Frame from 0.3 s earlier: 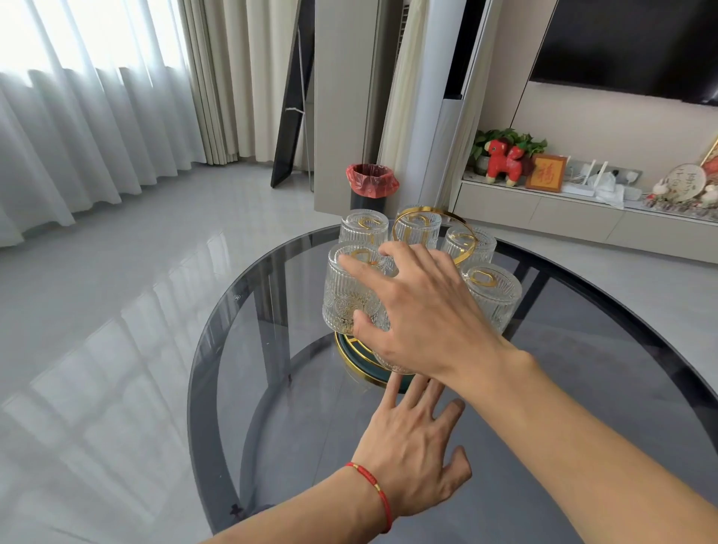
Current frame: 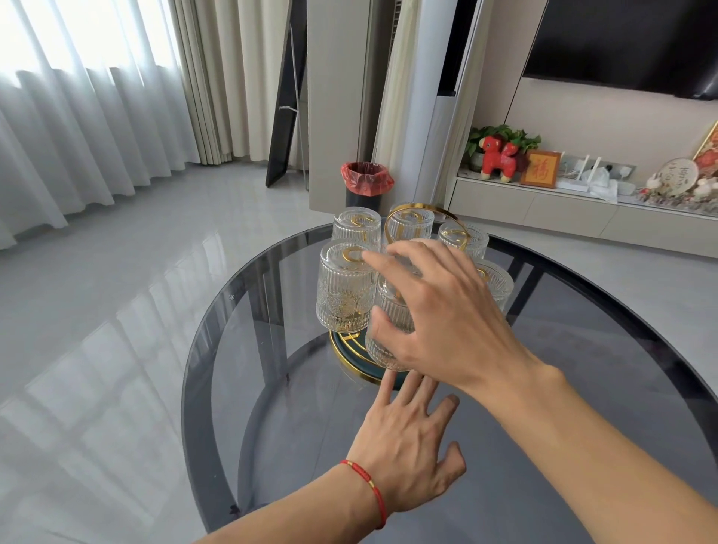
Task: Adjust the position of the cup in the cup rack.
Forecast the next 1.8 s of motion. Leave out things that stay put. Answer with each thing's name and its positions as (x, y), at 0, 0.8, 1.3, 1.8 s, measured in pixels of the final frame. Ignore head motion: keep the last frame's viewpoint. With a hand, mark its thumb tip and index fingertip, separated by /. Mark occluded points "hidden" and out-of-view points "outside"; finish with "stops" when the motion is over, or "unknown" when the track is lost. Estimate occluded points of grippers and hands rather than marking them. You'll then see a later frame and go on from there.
left hand: (454, 440)/(450, 394) (456, 442)/(464, 375) (456, 440)/(464, 374) (447, 448)/(460, 420)
right hand: (381, 306)/(375, 257) (416, 345)/(399, 288) (419, 345)/(402, 290) (441, 338)/(423, 286)

